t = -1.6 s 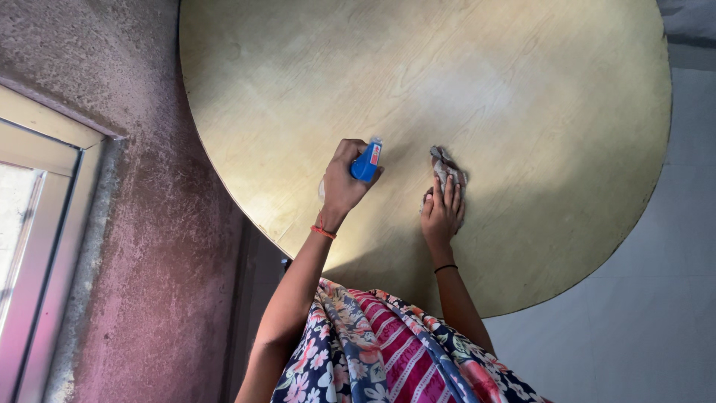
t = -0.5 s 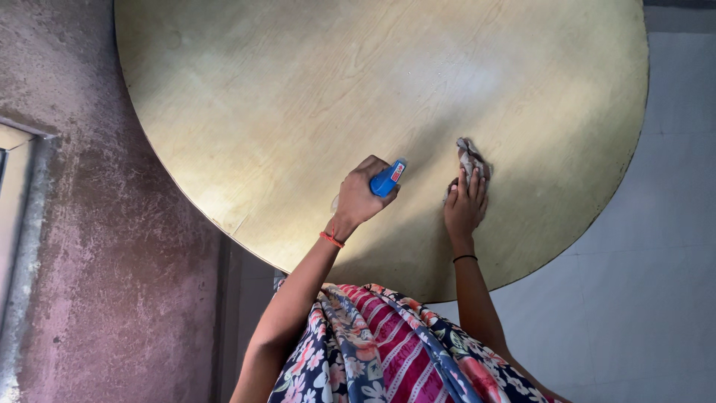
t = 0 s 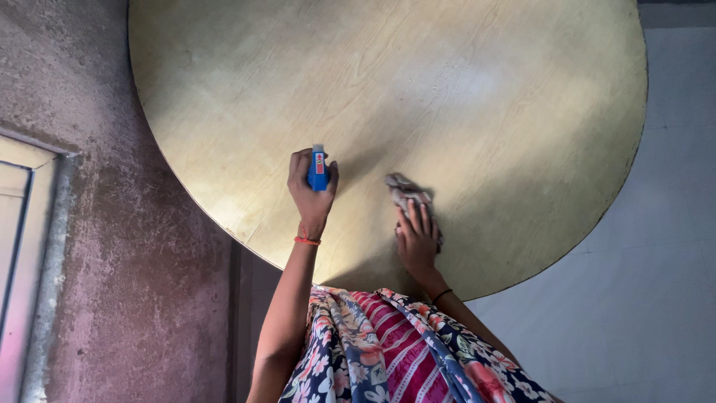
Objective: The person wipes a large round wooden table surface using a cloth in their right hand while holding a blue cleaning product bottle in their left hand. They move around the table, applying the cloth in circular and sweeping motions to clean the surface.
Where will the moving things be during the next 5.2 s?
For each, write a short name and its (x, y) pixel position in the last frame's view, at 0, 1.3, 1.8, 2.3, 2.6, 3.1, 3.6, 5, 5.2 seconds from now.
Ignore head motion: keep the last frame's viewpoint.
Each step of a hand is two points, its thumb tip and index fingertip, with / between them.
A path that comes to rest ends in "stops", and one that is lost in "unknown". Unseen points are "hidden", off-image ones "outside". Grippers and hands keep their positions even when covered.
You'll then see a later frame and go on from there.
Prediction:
spray bottle with blue top: (318, 172) (319, 174) (312, 174) (338, 183) (346, 184) (344, 184) (387, 187) stops
brown and grey patterned cloth: (411, 199) (400, 158) (502, 129) (419, 177) (401, 110) (522, 125) (446, 125) (507, 110) (510, 151)
left hand: (332, 164)/(323, 156) (333, 171)/(321, 157) (328, 167)/(318, 160) (352, 175)/(344, 167) (357, 174)/(349, 166) (357, 175)/(349, 168) (399, 177)/(392, 170) stops
right hand: (400, 228)/(400, 208) (392, 182)/(391, 162) (488, 148)/(495, 130) (415, 204)/(408, 183) (407, 134)/(395, 115) (508, 146)/(513, 127) (447, 151)/(440, 131) (506, 125)/(504, 110) (507, 175)/(506, 157)

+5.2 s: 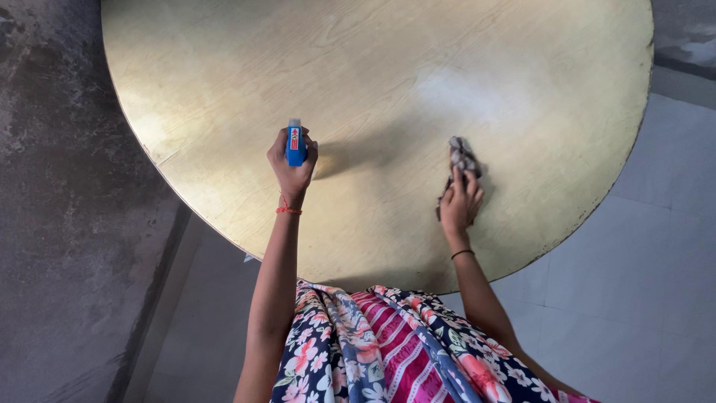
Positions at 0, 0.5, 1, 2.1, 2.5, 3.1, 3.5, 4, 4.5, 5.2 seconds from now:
spray bottle with blue top: (295, 144) (321, 191) (368, 234) (413, 220) (420, 193) (420, 195) (411, 212) (313, 261) (329, 270) (343, 270)
brown and grey patterned cloth: (462, 166) (388, 140) (461, 195) (500, 172) (451, 113) (494, 159) (408, 121) (397, 213) (350, 149) (292, 187)
left hand: (312, 143)/(305, 134) (335, 187)/(328, 179) (382, 233)/(372, 218) (425, 213)/(414, 204) (431, 186)/(420, 176) (432, 189)/(422, 177) (420, 203)/(413, 196) (326, 244)/(316, 241) (336, 254)/(327, 252) (349, 255)/(336, 253)
right hand: (452, 189)/(456, 169) (391, 156)/(384, 138) (451, 213)/(462, 194) (486, 195)/(495, 172) (444, 140)/(441, 118) (476, 186)/(480, 164) (412, 148)/(404, 128) (411, 237)/(394, 226) (364, 168)/(350, 156) (316, 197)/(294, 196)

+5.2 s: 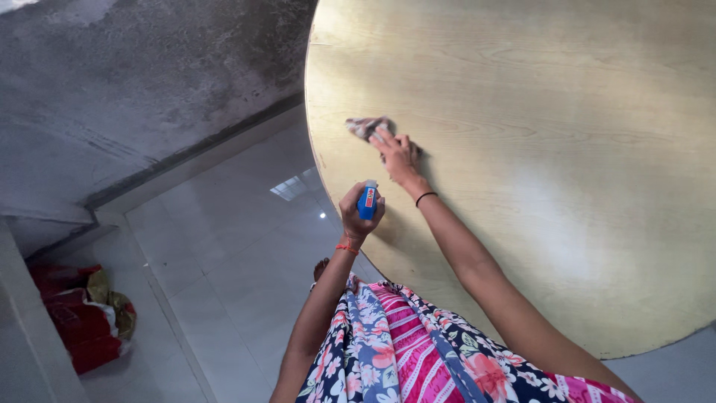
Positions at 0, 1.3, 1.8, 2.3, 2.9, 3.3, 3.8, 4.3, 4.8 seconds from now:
spray bottle with blue top: (367, 201) (377, 180) (426, 188) (432, 185) (408, 194) (349, 206) (344, 214) (359, 222) (353, 233)
brown and grey patterned cloth: (375, 132) (519, 149) (469, 200) (548, 154) (442, 197) (453, 200) (363, 178) (411, 212) (410, 161)
left hand: (381, 196)/(374, 185) (391, 179)/(386, 167) (442, 188)/(437, 177) (449, 183)/(442, 173) (423, 191)/(418, 182) (366, 199)/(358, 192) (359, 209)/(350, 200) (372, 216)/(364, 208) (367, 225)/(360, 218)
right hand: (384, 155)/(371, 139) (503, 169)/(522, 153) (450, 223)/(459, 204) (534, 174)/(547, 157) (432, 224)/(434, 204) (456, 229)/(451, 213) (374, 200)/(365, 185) (411, 243)/(407, 224) (416, 185)/(413, 167)

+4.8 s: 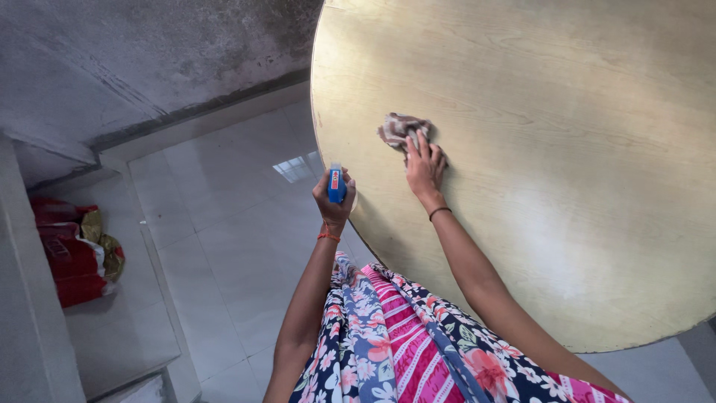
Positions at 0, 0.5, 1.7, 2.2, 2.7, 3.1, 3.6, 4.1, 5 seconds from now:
spray bottle with blue top: (337, 185) (341, 193) (398, 185) (399, 184) (437, 186) (463, 201) (517, 227) (517, 226) (443, 236)
brown and grey patterned cloth: (406, 133) (364, 178) (436, 154) (480, 209) (486, 179) (562, 229) (537, 188) (601, 215) (494, 236)
left hand: (351, 179)/(345, 171) (355, 182)/(347, 175) (409, 186)/(406, 170) (411, 186)/(407, 168) (450, 189)/(445, 172) (478, 202)/(474, 187) (530, 230)/(528, 212) (530, 227)/(527, 211) (458, 232)/(453, 224)
right hand: (409, 158)/(408, 140) (360, 212)/(354, 192) (425, 180)/(428, 161) (452, 233)/(463, 215) (474, 204)/(482, 185) (535, 253)/(549, 236) (525, 220)/(530, 200) (579, 243)/(591, 226) (489, 271)/(485, 251)

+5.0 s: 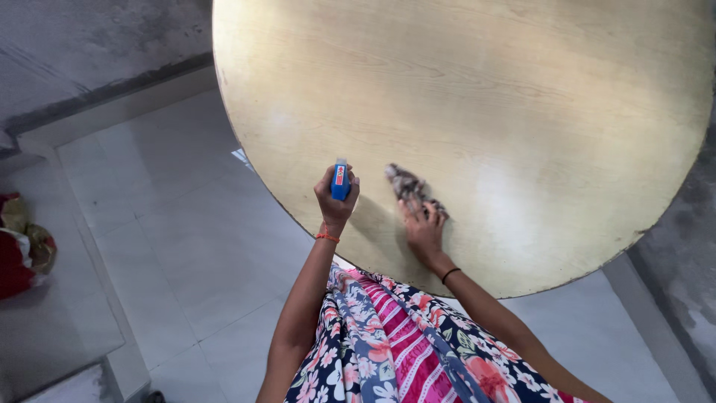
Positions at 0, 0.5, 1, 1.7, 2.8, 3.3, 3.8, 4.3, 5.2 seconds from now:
spray bottle with blue top: (340, 181) (303, 183) (268, 190) (322, 182) (365, 169) (435, 183) (464, 171) (481, 140) (491, 18)
brown and grey patterned cloth: (411, 188) (351, 146) (329, 197) (436, 137) (435, 220) (507, 193) (492, 215) (544, 144) (532, 113)
left hand: (355, 176)/(349, 168) (320, 175)/(311, 168) (284, 177)/(276, 172) (338, 176)/(330, 167) (381, 173)/(374, 159) (449, 188)/(444, 174) (479, 173)/(474, 159) (496, 150)/(488, 133) (504, 25)/(491, 28)
right hand: (407, 223)/(402, 204) (364, 173)/(357, 159) (335, 223)/(320, 212) (426, 169)/(432, 150) (415, 248)/(419, 232) (499, 220)/(503, 203) (485, 248)/(485, 230) (534, 169)/(538, 153) (515, 139)/(524, 122)

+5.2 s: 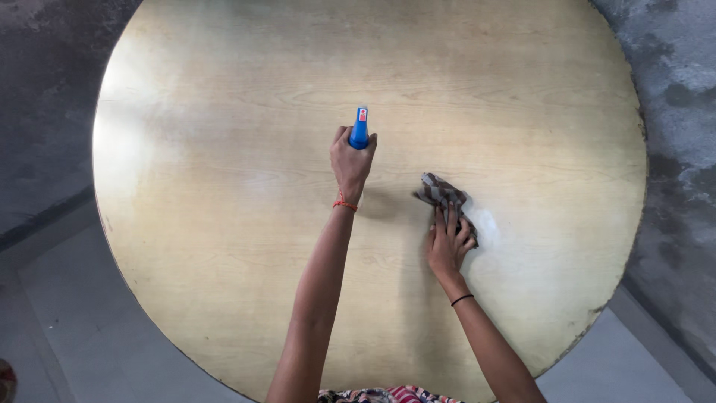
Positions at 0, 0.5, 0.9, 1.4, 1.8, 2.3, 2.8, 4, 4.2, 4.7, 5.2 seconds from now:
spray bottle with blue top: (359, 130) (303, 94) (284, 108) (288, 130) (288, 129) (285, 128) (286, 126) (246, 189) (250, 194) (258, 188) (262, 189)
brown and grey patterned cloth: (444, 198) (378, 155) (364, 90) (295, 91) (403, 30) (405, 143) (441, 79) (374, 159) (298, 157) (319, 110) (219, 109)
left hand: (374, 135)/(363, 138) (319, 96)/(309, 98) (299, 103)/(284, 98) (303, 121)/(291, 113) (303, 120)/(290, 113) (302, 122)/(290, 114) (302, 119)/(291, 113) (260, 173)/(252, 172) (263, 178)/(253, 174) (269, 174)/(252, 166) (269, 175)/(250, 166)
right hand: (433, 228)/(439, 209) (366, 191)/(367, 170) (364, 119)/(366, 101) (308, 121)/(300, 104) (403, 58)/(406, 41) (387, 176)/(391, 156) (434, 104)/(441, 89) (357, 188)/(368, 171) (295, 181)/(291, 171) (316, 135)/(315, 115) (231, 120)/(214, 107)

